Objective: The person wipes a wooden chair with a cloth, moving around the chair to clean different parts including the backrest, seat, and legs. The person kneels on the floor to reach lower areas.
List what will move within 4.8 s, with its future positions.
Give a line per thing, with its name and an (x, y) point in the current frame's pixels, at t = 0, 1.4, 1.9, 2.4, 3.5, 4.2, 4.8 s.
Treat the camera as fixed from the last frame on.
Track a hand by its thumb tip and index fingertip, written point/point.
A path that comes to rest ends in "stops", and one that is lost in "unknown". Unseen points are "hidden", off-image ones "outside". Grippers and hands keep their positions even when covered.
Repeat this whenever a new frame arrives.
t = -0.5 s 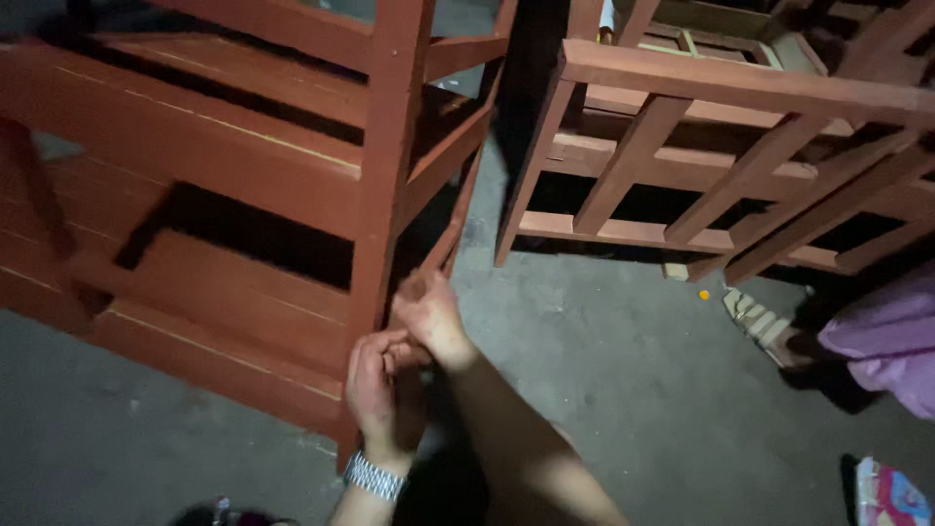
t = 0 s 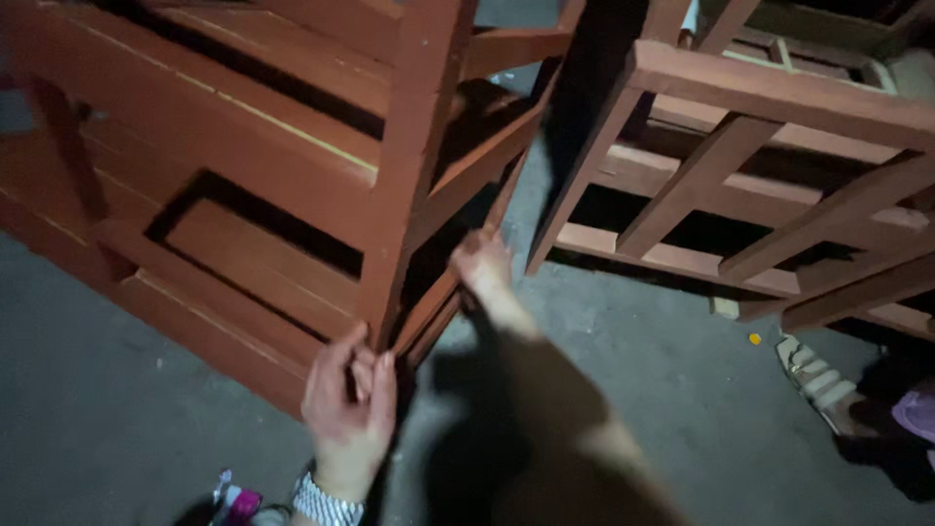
reddish-brown cloth: (465, 263) (508, 183) (503, 187) (483, 245) (476, 247) (488, 270) (492, 229)
left hand: (384, 360)/(365, 334) (454, 256)/(469, 254) (450, 262)/(466, 265) (445, 268)/(466, 273) (442, 280)/(466, 286) (444, 286)/(469, 290) (447, 294)/(470, 298)
right hand: (457, 249)/(470, 235) (499, 203)/(510, 186) (487, 217)/(490, 187) (476, 241)/(475, 243) (486, 257)/(487, 235) (482, 258)/(479, 234) (500, 249)/(489, 206)

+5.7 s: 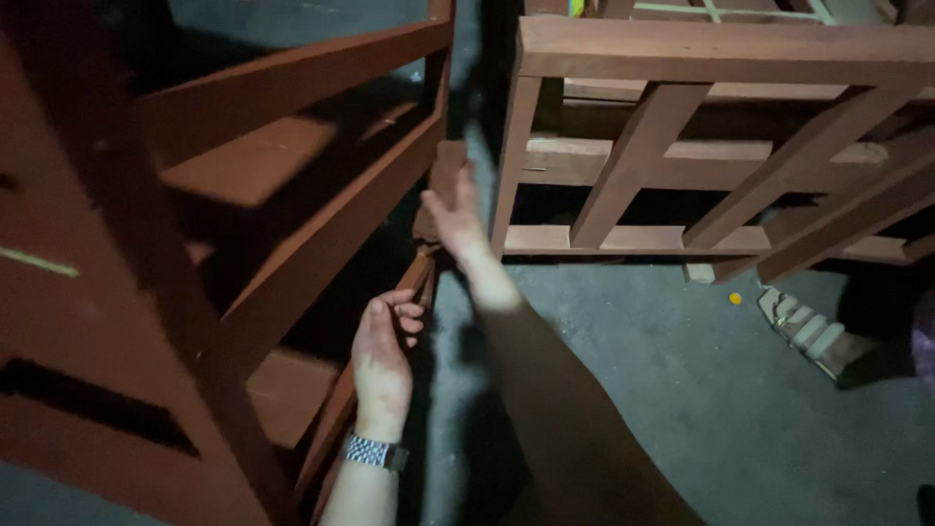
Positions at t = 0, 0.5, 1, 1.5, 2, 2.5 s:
reddish-brown cloth: (440, 190) (438, 244) (453, 371) (441, 381) (372, 436) hidden
left hand: (375, 302)/(411, 296) (376, 333)/(410, 330) (444, 381)/(426, 361) (415, 394)/(411, 380) (435, 464)/(441, 457) (407, 386)/(408, 378)
right hand: (435, 204)/(463, 173) (429, 248)/(437, 222) (481, 335)/(474, 325) (435, 350)/(427, 331) (404, 440)/(382, 413) (404, 384)/(405, 383)

